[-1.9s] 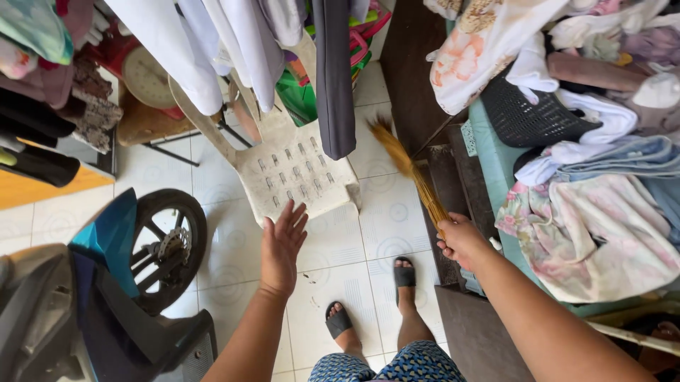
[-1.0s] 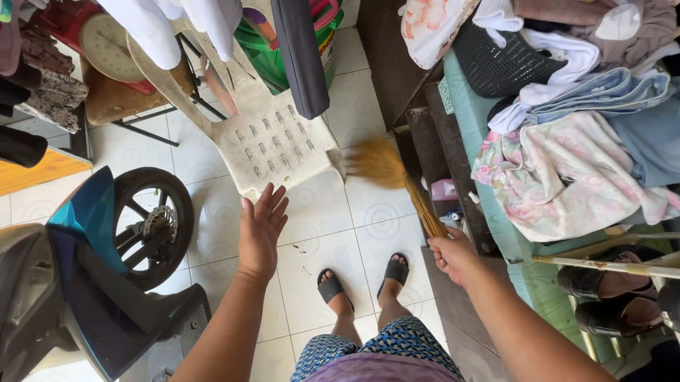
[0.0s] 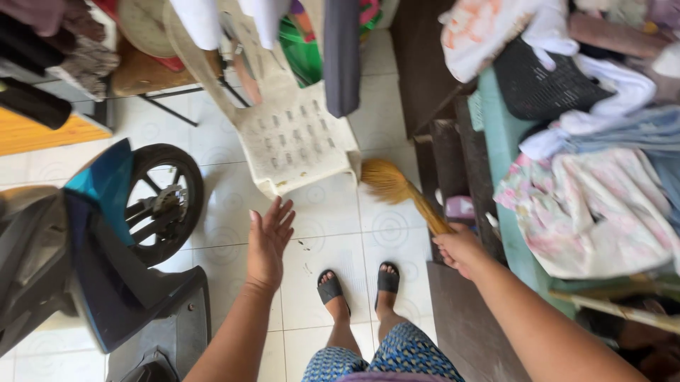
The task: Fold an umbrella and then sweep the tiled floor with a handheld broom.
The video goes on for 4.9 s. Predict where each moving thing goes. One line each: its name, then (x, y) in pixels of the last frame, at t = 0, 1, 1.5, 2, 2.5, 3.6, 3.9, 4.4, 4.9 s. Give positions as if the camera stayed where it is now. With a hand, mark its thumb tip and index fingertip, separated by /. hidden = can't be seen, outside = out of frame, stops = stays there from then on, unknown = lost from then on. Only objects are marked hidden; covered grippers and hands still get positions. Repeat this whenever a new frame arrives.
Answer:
straw hand broom: (413, 195) (410, 253) (383, 306) (367, 308) (325, 377) (341, 231) (347, 213) (339, 247) (337, 271)
left hand: (251, 212)/(279, 196) outside/(213, 349) outside outside outside outside/(224, 364) outside/(248, 361) outside outside
right hand: (434, 240)/(434, 234) (447, 270)/(447, 273) (411, 345)/(415, 342) (405, 361)/(407, 353) outside (348, 286)/(364, 259) (351, 260)/(362, 234) (366, 294)/(369, 270) (363, 329)/(370, 299)

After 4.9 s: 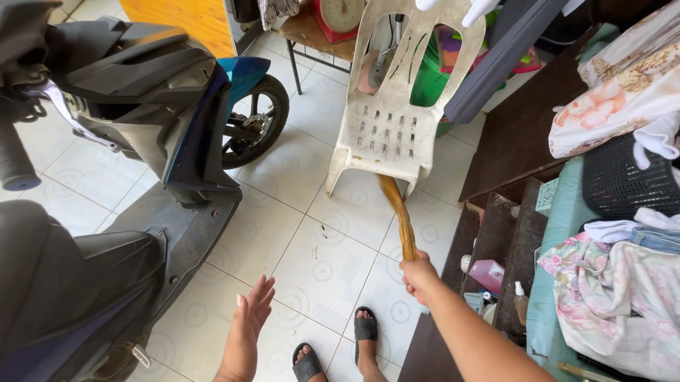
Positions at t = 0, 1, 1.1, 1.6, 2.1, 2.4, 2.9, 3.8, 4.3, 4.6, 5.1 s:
straw hand broom: (402, 211) (383, 227) (367, 237) (357, 249) (363, 289) (330, 259) (314, 177) (330, 53) (326, 46) (321, 64) (328, 49)
left hand: (240, 293)/(264, 275) (161, 321)/(204, 289) (154, 327)/(198, 294) (151, 326)/(193, 296) (188, 300)/(229, 274) (170, 281)/(220, 252) (85, 271)/(154, 233) (160, 114)/(182, 111) (184, 133)/(202, 132) (194, 135)/(211, 136) (200, 144)/(217, 145)
right hand: (402, 264)/(413, 250) (378, 272)/(382, 264) (367, 280)/(371, 271) (415, 287)/(414, 278) (401, 305)/(401, 305) (405, 287)/(403, 267) (366, 207)/(367, 202) (342, 70)/(345, 74) (333, 70)/(338, 67) (335, 88)/(339, 88) (330, 69)/(334, 67)

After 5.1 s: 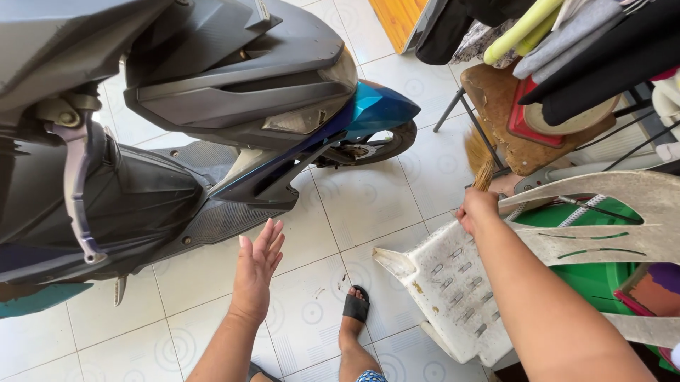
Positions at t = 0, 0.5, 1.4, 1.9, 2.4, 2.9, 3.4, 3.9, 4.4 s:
straw hand broom: (486, 170) (476, 158) (457, 189) (412, 202) (354, 251) (291, 310) (305, 304) (283, 305) (336, 307)
left hand: (241, 237)/(271, 221) (249, 234)/(276, 219) (246, 242)/(278, 220) (201, 284)/(242, 251) outside/(149, 345) outside outside outside outside
right hand: (466, 192)/(473, 190) (463, 171)/(467, 170) (507, 241)/(510, 229) (424, 243)/(424, 237) (399, 302)/(400, 288) (326, 351)/(325, 344) (344, 359)/(344, 352) outside/(332, 350) outside/(378, 355)

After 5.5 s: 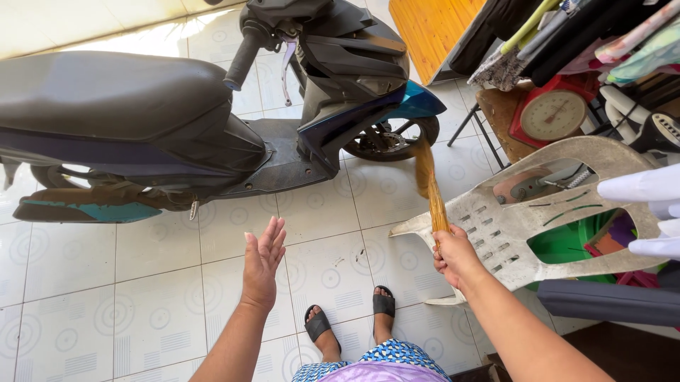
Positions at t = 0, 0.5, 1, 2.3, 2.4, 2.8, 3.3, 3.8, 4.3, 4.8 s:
straw hand broom: (431, 187) (420, 171) (401, 176) (323, 214) (326, 208) (366, 204) (254, 246) (331, 217) (382, 221) (314, 235)
left hand: (249, 235)/(276, 218) (244, 204)/(276, 188) (236, 217)/(273, 201) (196, 298)/(232, 274) (193, 301)/(229, 276) (176, 321)/(213, 294) (139, 352)/(183, 317) (154, 330)/(194, 298) (172, 302)/(211, 273) (172, 299)/(210, 271)
right hand: (434, 236)/(443, 225) (445, 205)/(444, 202) (433, 221)/(433, 212) (354, 247)/(357, 238) (358, 243)/(362, 233) (370, 239)/(373, 236) (287, 276)/(293, 265) (364, 265)/(371, 250) (391, 264)/(400, 256) (369, 273)/(373, 263)

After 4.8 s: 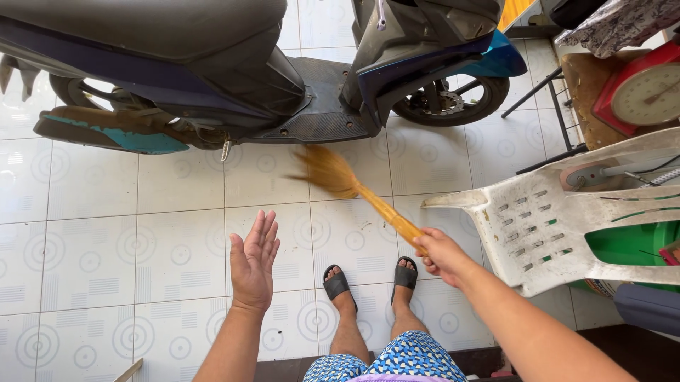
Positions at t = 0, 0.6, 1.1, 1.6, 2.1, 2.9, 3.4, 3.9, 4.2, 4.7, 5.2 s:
straw hand broom: (363, 192) (457, 170) (381, 176) (403, 170) (261, 189) (270, 186) (260, 221) (391, 189) (415, 205) (262, 232) (284, 218)
left hand: (231, 235)/(264, 212) (219, 257)/(250, 231) (230, 272)/(256, 242) (168, 288)/(201, 250) (56, 312)/(107, 274) (63, 292)/(114, 261) (145, 286)/(185, 259) (177, 256)/(216, 229) (149, 250)/(194, 225) (48, 255)/(109, 232) (31, 239)/(94, 219)
right hand: (417, 240)/(420, 231) (463, 202)/(465, 205) (421, 202)/(419, 204) (412, 192)/(412, 197) (276, 212)/(278, 218) (287, 229)/(293, 224) (312, 241)/(314, 245) (424, 228)/(423, 231) (427, 240)/(426, 245) (287, 268)/(287, 272) (317, 271)/(318, 269)

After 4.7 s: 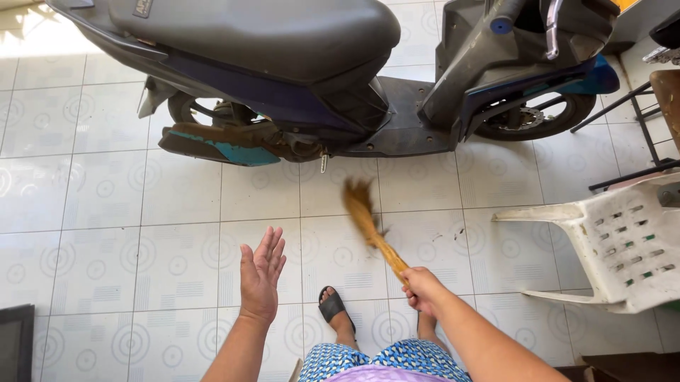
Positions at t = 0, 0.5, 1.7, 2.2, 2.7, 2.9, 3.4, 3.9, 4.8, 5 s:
straw hand broom: (375, 236) (406, 221) (333, 187) (288, 204) (241, 210) (305, 193) (303, 186) (175, 214) (156, 268) (144, 338)
left hand: (242, 244)/(272, 226) (218, 229)/(255, 213) (138, 242)/(182, 222) (118, 270)/(165, 247) (113, 278)/(159, 255) (111, 277)/(158, 253) (95, 297)/(143, 269) (55, 357)/(109, 315) outside outside
right hand: (403, 272)/(402, 276) (448, 275)/(445, 273) (372, 222)/(373, 221) (294, 239)/(299, 239) (292, 233)/(292, 238) (342, 221)/(343, 228) (308, 207)/(310, 213) (226, 220)/(229, 228) (218, 227)/(228, 233) (198, 272)/(207, 278)

